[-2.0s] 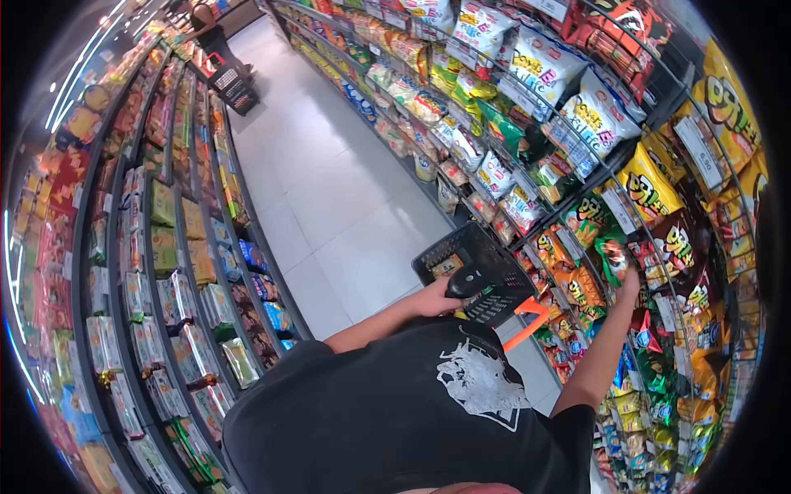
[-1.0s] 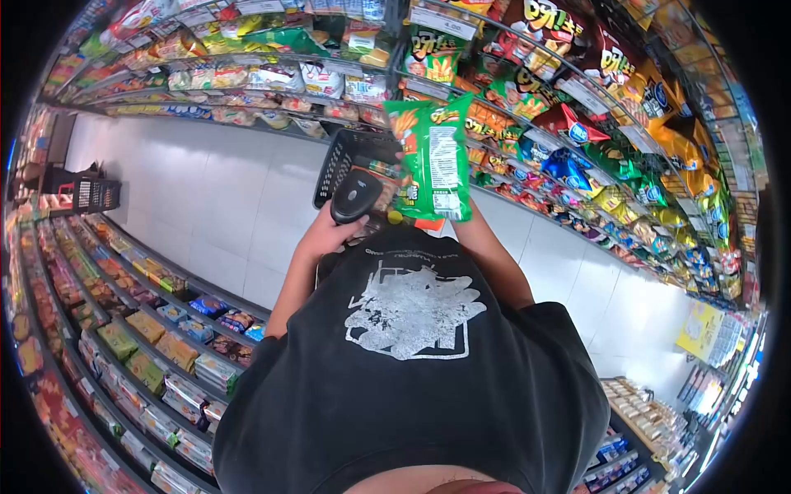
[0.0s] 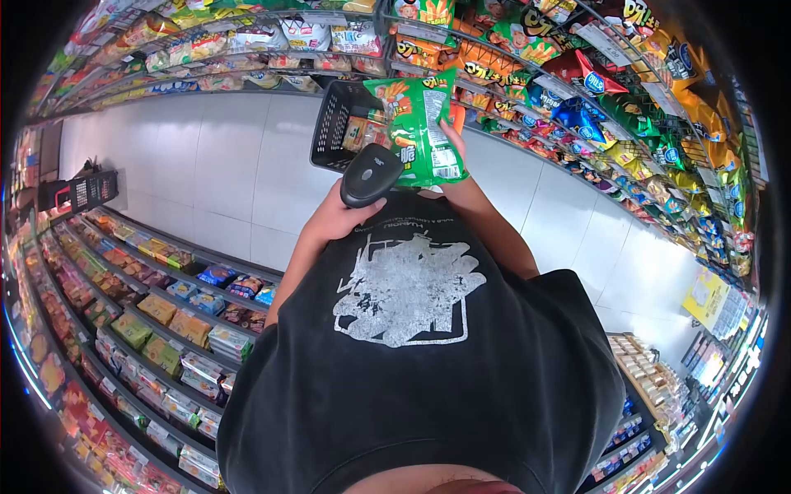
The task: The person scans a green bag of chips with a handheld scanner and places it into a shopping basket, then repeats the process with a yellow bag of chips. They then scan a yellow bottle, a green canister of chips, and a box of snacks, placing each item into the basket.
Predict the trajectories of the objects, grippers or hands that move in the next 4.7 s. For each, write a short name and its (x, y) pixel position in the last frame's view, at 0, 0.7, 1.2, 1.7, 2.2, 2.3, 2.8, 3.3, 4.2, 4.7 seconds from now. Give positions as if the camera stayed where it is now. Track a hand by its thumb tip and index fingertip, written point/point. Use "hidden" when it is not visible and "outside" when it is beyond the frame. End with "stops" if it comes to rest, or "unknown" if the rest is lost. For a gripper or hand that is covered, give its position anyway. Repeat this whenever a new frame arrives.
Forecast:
green bag of chips: (420, 130) (428, 107) (414, 106) (434, 104) (457, 110) (446, 110) (461, 83) (534, 48) (486, 11) outside
black handheld barcode scanner: (370, 175) (355, 157) (366, 163) (374, 165) (378, 161) (380, 161) (379, 160) (377, 170) (371, 179) (370, 203)
left hand: (381, 206)/(381, 186) (368, 190)/(368, 169) (376, 194)/(378, 175) (383, 197)/(385, 174) (385, 194)/(388, 176) (385, 194)/(389, 176) (387, 191)/(386, 175) (383, 203)/(386, 187) (377, 214)/(381, 189) (377, 229)/(377, 209)
right hand: (447, 119)/(413, 110) (455, 95)/(415, 81) (440, 105)/(416, 97) (450, 124)/(440, 98) (482, 103)/(447, 88) (477, 101)/(439, 86) (477, 96)/(481, 80) (512, 50)/(557, 60) (457, 18)/(516, 24) (437, 10)/(492, 13)

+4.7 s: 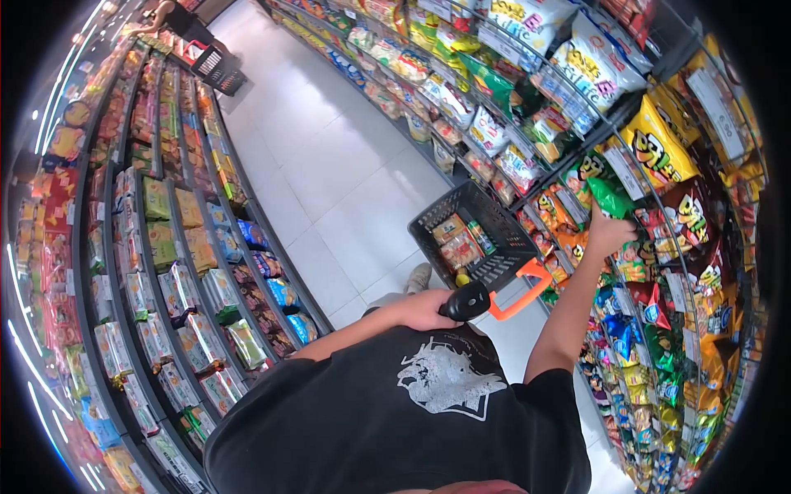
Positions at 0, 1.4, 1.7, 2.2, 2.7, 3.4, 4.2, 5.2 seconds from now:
black handheld barcode scanner: (466, 303) (435, 250) (410, 233) (381, 218) (391, 224) (395, 230) (428, 268) (453, 331)
black shopping basket with orange handle: (472, 241) (462, 232) (462, 233) (443, 211) (424, 190) (418, 201) (430, 227) (472, 291)
left hand: (458, 324)/(466, 310) (423, 271)/(432, 264) (403, 256)/(408, 251) (381, 242)/(375, 241) (387, 248)/(390, 242) (390, 255)/(393, 251) (414, 290)/(419, 286) (441, 353)/(442, 348)
right hand: (593, 198)/(623, 225) (503, 314)/(509, 305) (498, 306)/(515, 307) (476, 275)/(488, 278) (445, 243)/(455, 244) (421, 263)/(425, 263) (425, 290)/(430, 292) (456, 369)/(470, 369)

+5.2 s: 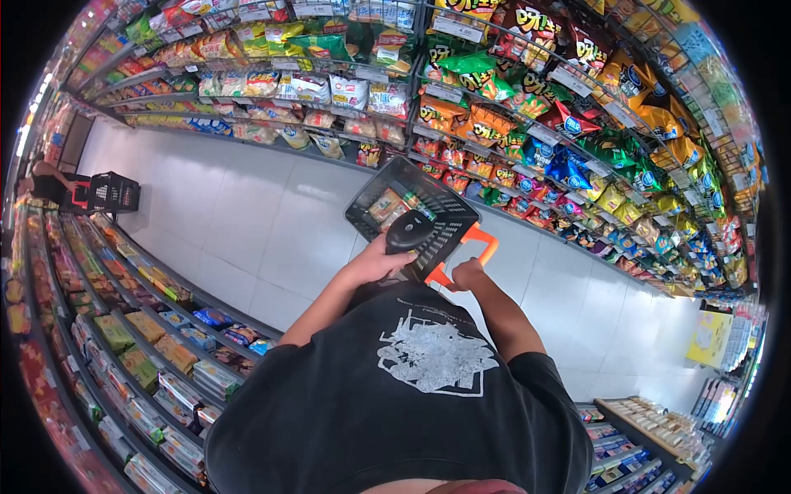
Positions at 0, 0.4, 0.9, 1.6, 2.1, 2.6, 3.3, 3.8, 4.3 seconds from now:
black handheld barcode scanner: (409, 231) (401, 261) (411, 257) (423, 241) (385, 201) (376, 185) (444, 209) (528, 245) (541, 253)
black shopping basket with orange handle: (412, 212) (442, 232) (455, 245) (476, 245) (492, 248) (501, 251) (520, 270) (554, 283) (576, 290)
left hand: (413, 257)/(411, 253) (411, 284)/(409, 282) (423, 282)/(420, 278) (426, 267)/(420, 268) (388, 224)/(386, 222) (375, 207)/(372, 205) (436, 228)/(425, 227) (518, 261)/(515, 254) (533, 268)/(526, 258)
right hand: (451, 291)/(463, 283) (466, 302)/(480, 301) (476, 315)/(489, 311) (454, 307)/(464, 312) (444, 268)/(447, 280) (456, 261)/(464, 264) (468, 260)/(469, 264) (511, 270)/(508, 277) (544, 275)/(538, 278)

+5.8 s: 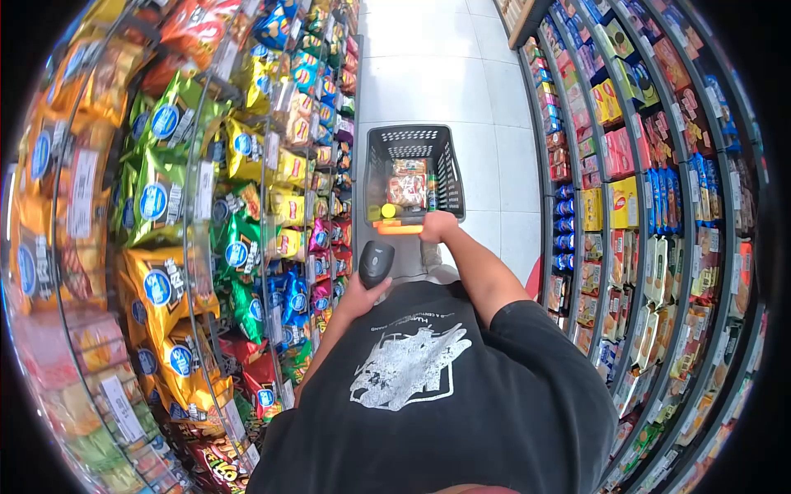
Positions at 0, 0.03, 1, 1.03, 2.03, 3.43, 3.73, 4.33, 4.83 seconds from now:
black handheld barcode scanner: (376, 262) (378, 255) (394, 116) (392, 108) (392, 55) (432, 86) (428, 105) (432, 152) (415, 171)
black shopping basket with orange handle: (414, 173) (414, 170) (417, 80) (418, 77) (422, 40) (423, 93) (418, 100) (405, 134) (400, 147)
left hand: (389, 282)/(384, 275) (392, 276)/(386, 268) (409, 128)/(403, 134) (408, 120)/(402, 126) (410, 56)/(409, 61) (450, 82)/(452, 86) (446, 97)/(446, 102) (446, 137)/(452, 139) (429, 152)/(435, 155)
right hand: (426, 233)/(430, 229) (426, 230)/(430, 226) (414, 122)/(418, 124) (415, 118)/(419, 120) (432, 72)/(437, 76) (451, 45)/(454, 49) (436, 50)/(440, 52) (402, 78)/(407, 78) (399, 78)/(403, 79)

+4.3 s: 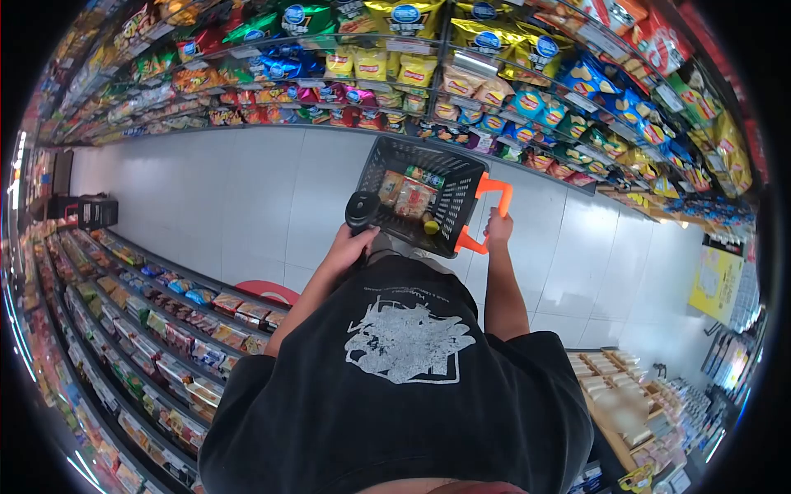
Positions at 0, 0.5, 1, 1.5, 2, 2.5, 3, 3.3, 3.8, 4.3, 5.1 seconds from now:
black handheld barcode scanner: (361, 210) (338, 186) (316, 182) (295, 173) (287, 166) (284, 149) (283, 138) (281, 138) (293, 164) (285, 188) (316, 245)
black shopping basket with orange handle: (423, 194) (414, 187) (408, 178) (396, 168) (374, 165) (371, 153) (375, 145) (377, 145) (374, 150) (377, 151) (381, 157)
left hand: (375, 229)/(373, 235) (355, 205)/(353, 211) (334, 196)/(331, 205) (310, 188)/(308, 196) (298, 180)/(302, 184) (295, 163)/(298, 167) (296, 149)/(296, 158) (295, 151)/(295, 160) (305, 178)/(310, 175) (303, 200)/(298, 191) (336, 254)/(334, 255)
right hand: (492, 208)/(491, 214) (495, 205)/(493, 210) (493, 203)/(491, 208) (480, 176)/(478, 184) (450, 172)/(453, 179) (449, 157)/(452, 163) (456, 139)/(457, 143) (458, 134)/(459, 139) (457, 144)/(458, 151) (453, 142)/(455, 151) (455, 150)/(457, 156)

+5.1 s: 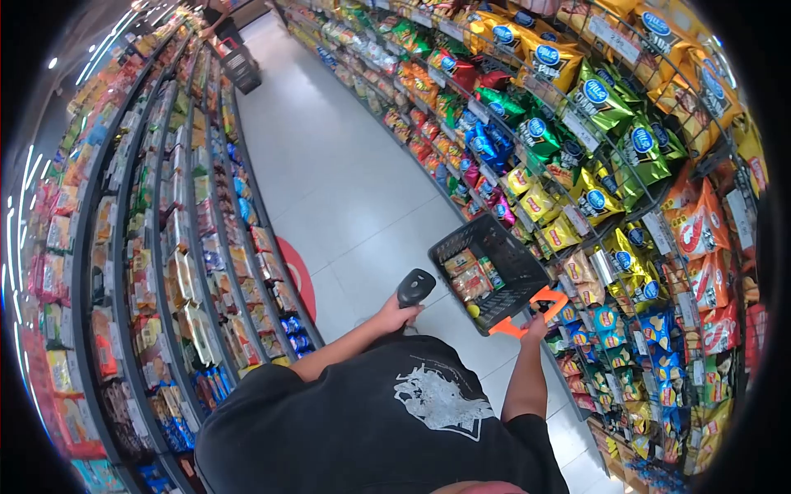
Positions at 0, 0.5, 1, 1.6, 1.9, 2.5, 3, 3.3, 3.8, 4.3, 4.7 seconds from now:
black handheld barcode scanner: (415, 288) (432, 249) (387, 210) (376, 200) (417, 213) (462, 281) (444, 288) (444, 278) (443, 223) (455, 192) (452, 184)
black shopping basket with orange handle: (489, 272) (489, 269) (491, 259) (489, 258) (490, 259) (496, 266) (492, 265) (488, 262) (488, 250) (486, 250) (487, 235)
left hand: (422, 307)/(419, 306) (433, 272)/(428, 272) (390, 225)/(384, 230) (379, 217)/(376, 220) (416, 231)/(412, 234) (459, 300)/(456, 300) (443, 309)/(440, 309) (437, 298)/(438, 296) (431, 238)/(433, 235) (446, 206)/(445, 205) (444, 199)/(444, 199)
right hand: (537, 311)/(535, 316) (538, 313)/(534, 317) (540, 309)/(537, 314) (537, 308)/(537, 312) (535, 306)/(536, 309) (535, 303)/(534, 305) (531, 302)/(531, 303) (528, 305)/(529, 306) (534, 301)/(537, 309) (530, 304)/(530, 314) (520, 286)/(540, 285)

